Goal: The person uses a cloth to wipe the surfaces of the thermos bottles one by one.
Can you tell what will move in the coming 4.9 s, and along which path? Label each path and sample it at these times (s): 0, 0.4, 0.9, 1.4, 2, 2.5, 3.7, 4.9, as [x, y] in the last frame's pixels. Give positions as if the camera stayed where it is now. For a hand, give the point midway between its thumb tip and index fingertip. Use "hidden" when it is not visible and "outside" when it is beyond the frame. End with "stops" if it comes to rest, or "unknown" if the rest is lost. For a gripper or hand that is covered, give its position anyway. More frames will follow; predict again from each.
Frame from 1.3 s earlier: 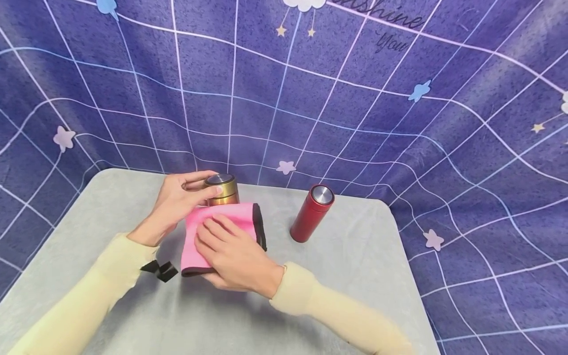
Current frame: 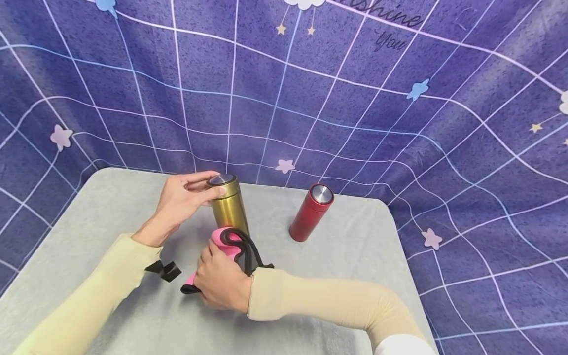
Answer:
gold thermos bottle: [230, 215] [228, 215] [229, 210] [229, 202] [226, 202] [222, 208] [228, 216] [229, 216]
pink cloth with black trim: [227, 255] [229, 263] [234, 269] [236, 262] [239, 273] [273, 237] [251, 197] [244, 198]
left hand: [215, 182] [212, 180] [209, 175] [205, 169] [204, 170] [207, 178] [221, 199] [225, 217]
right hand: [198, 281] [202, 291] [209, 299] [210, 285] [232, 259] [277, 225] [243, 194] [237, 194]

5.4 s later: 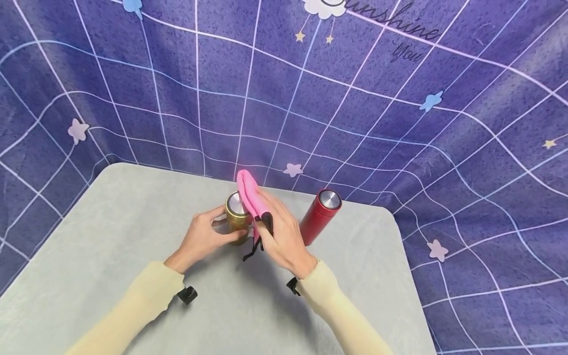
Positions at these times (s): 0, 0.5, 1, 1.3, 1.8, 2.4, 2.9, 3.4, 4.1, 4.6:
pink cloth with black trim: [254, 203] [256, 206] [256, 211] [256, 211] [253, 210] [249, 206] [248, 202] [252, 204] [266, 203] [271, 209]
right hand: [250, 205] [253, 216] [247, 224] [241, 226] [226, 228] [221, 224] [222, 217] [232, 201] [257, 195] [269, 200]

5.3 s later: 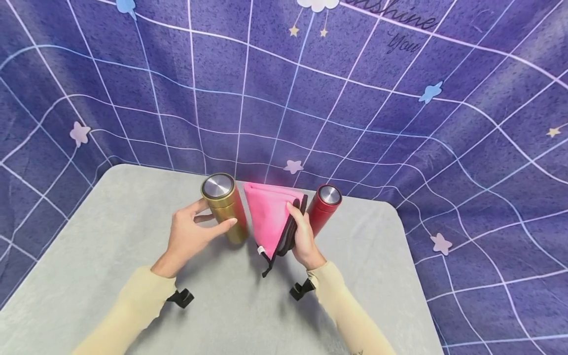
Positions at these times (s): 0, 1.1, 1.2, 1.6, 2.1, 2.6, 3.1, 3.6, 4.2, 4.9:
gold thermos bottle: [226, 209] [215, 204] [214, 204] [216, 205] [225, 211] [232, 216] [232, 217] [231, 219] [227, 216] [222, 215]
pink cloth with black trim: [274, 216] [268, 228] [268, 228] [267, 229] [262, 233] [256, 244] [259, 246] [268, 242] [268, 233] [263, 239]
left hand: [221, 210] [208, 209] [208, 209] [209, 210] [217, 220] [224, 223] [222, 224] [223, 226] [220, 227] [214, 225]
right hand: [278, 208] [267, 219] [267, 220] [266, 215] [266, 213] [261, 220] [267, 224] [270, 224] [261, 223] [264, 217]

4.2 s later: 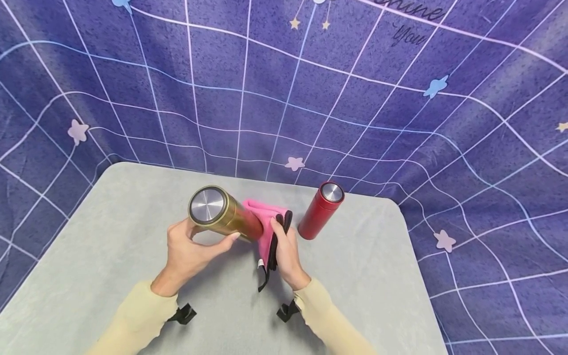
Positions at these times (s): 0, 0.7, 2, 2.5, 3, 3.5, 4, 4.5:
gold thermos bottle: [228, 215] [222, 214] [221, 200] stops
pink cloth with black trim: [270, 232] [264, 238] [270, 257] [292, 271] [313, 276] [334, 273] [389, 237] [359, 222]
left hand: [221, 226] [214, 224] [216, 205] [215, 195] [215, 194] [216, 196] [205, 197] [187, 209]
right hand: [262, 222] [266, 216] [277, 235] [298, 248] [319, 254] [344, 253] [390, 227] [347, 228]

